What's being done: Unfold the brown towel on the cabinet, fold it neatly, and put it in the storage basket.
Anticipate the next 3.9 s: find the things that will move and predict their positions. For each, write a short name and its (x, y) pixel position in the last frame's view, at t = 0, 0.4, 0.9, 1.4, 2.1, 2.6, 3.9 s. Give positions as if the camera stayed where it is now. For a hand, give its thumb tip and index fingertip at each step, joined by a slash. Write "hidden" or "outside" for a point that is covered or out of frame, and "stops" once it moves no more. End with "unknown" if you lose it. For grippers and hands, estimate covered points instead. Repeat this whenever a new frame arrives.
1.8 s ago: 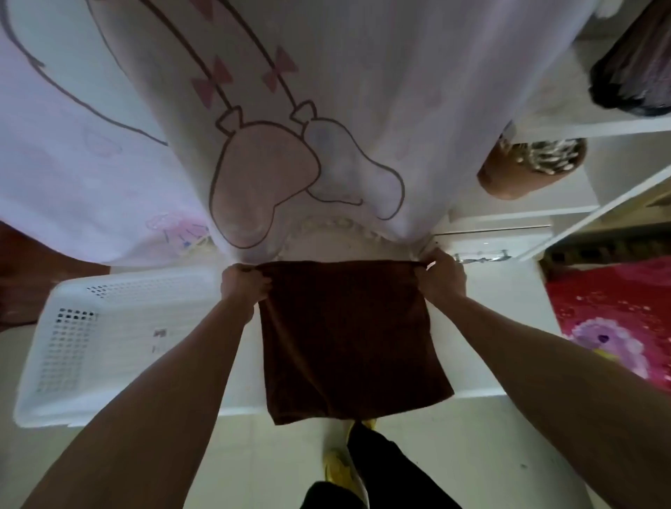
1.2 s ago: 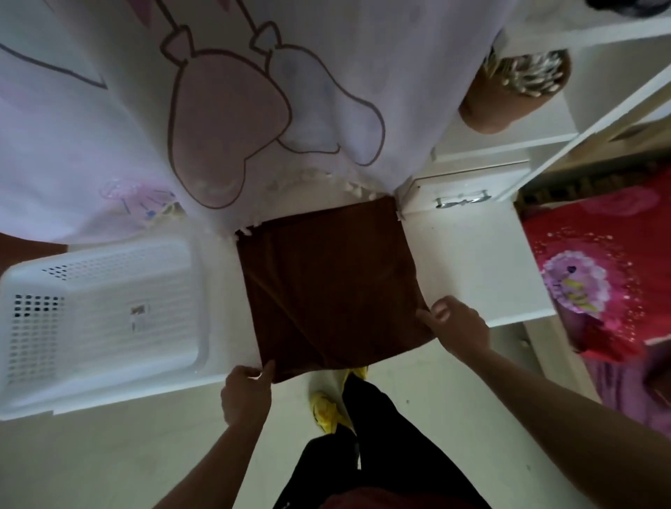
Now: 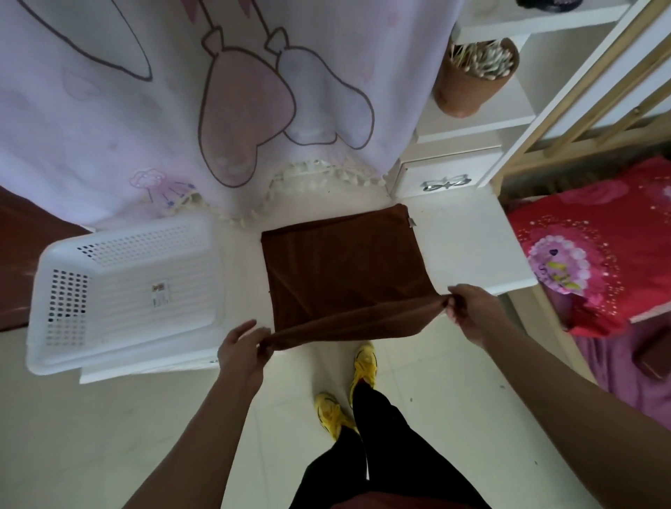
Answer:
brown towel: (348, 281) (344, 259) (341, 256) (348, 260) (355, 307) (359, 313) (363, 288)
left hand: (271, 334)/(260, 323) (261, 256)/(258, 250) (266, 256)/(263, 250) (266, 285)/(264, 283) (281, 390)/(276, 382) (286, 393)/(285, 387) (264, 313)/(263, 312)
right hand: (448, 293)/(452, 295) (418, 228)/(424, 229) (399, 242)/(410, 246) (449, 264)/(433, 249) (461, 344)/(455, 337) (447, 367)/(452, 370) (453, 292)/(444, 278)

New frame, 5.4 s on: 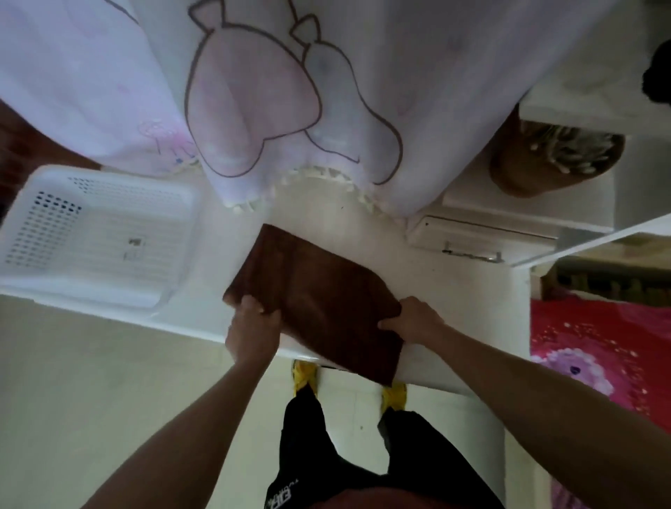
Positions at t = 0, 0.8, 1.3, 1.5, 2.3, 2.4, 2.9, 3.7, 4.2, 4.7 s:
brown towel: (323, 302) (328, 316) (296, 294) (291, 287) (293, 284) (296, 287) (269, 266) (80, 244) (112, 252) (55, 251)
left hand: (278, 314)/(261, 314) (344, 379)/(338, 378) (257, 319)/(264, 325) (240, 304)/(238, 310) (267, 281)/(241, 266) (271, 285)/(249, 279) (232, 277)/(220, 269) (20, 251)/(40, 230) (73, 276)/(87, 241) outside
right hand: (373, 326)/(391, 323) (398, 309)/(408, 301) (308, 252)/(307, 243) (290, 241)/(293, 234) (329, 244)/(348, 226) (334, 263)/(352, 264) (290, 234)/(287, 236) (95, 226)/(114, 224) (123, 271)/(127, 241) (64, 228)/(71, 219)

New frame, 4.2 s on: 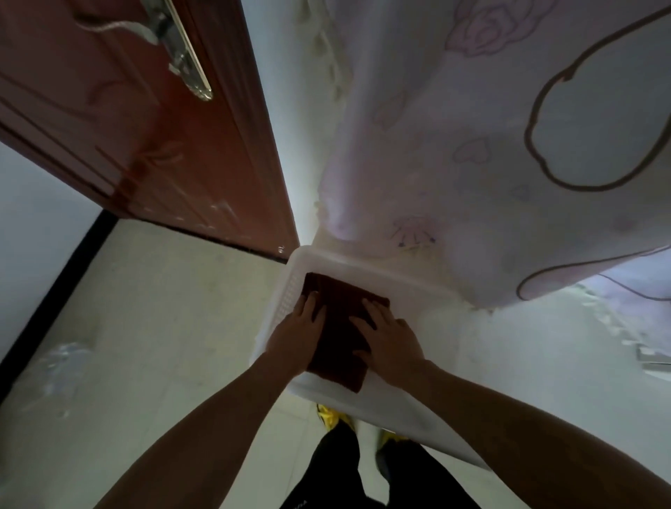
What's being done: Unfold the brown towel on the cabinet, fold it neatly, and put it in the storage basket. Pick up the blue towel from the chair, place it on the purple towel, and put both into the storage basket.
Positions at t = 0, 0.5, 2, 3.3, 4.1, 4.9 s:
brown towel: (341, 331) (330, 341) hidden hidden hidden hidden
left hand: (306, 353)/(317, 315) (278, 353)/(278, 341) unknown
right hand: (356, 356)/(355, 320) (349, 321)/(346, 308) unknown

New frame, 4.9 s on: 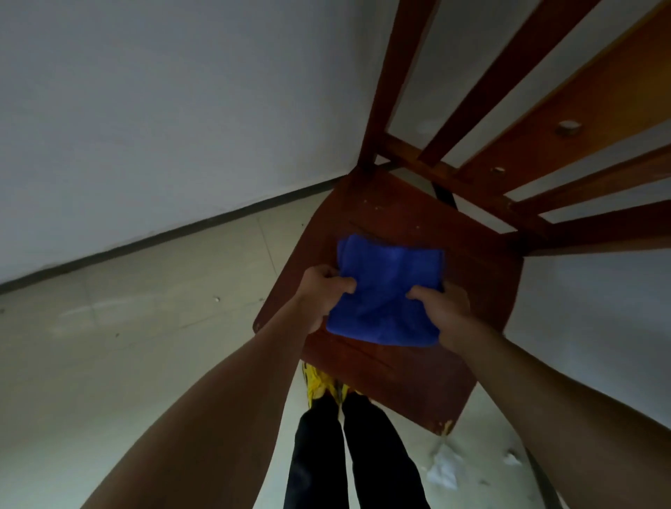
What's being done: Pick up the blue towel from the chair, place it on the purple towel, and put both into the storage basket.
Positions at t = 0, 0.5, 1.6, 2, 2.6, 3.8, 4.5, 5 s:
blue towel: (385, 292) (151, 456) hidden hidden outside outside outside hidden
left hand: (355, 287)/(346, 285) (75, 465)/(99, 481) unknown
right hand: (409, 291)/(414, 291) (177, 393)/(204, 371) unknown

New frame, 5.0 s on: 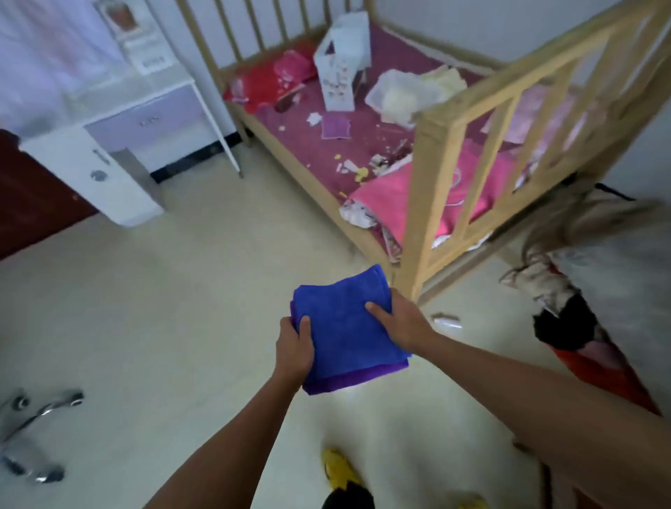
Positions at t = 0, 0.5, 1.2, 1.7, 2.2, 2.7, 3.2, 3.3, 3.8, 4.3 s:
blue towel: (346, 325) (49, 211) outside outside outside outside outside outside outside outside
purple towel: (356, 376) (160, 285) (61, 141) (4, 82) outside outside outside outside outside outside
left hand: (305, 315)/(303, 322) (142, 267)/(147, 275) (58, 163)/(64, 172) (21, 111)/(27, 120) outside outside outside outside outside (10, 110)/(2, 109)
right hand: (367, 302)/(377, 304) (193, 239)/(210, 242) (94, 142)/(107, 148) (54, 96)/(68, 103) (27, 75)/(39, 82) (6, 83)/(18, 88) (19, 106)/(29, 108) (22, 108)/(33, 109) (43, 94)/(47, 87) (53, 86)/(56, 79)

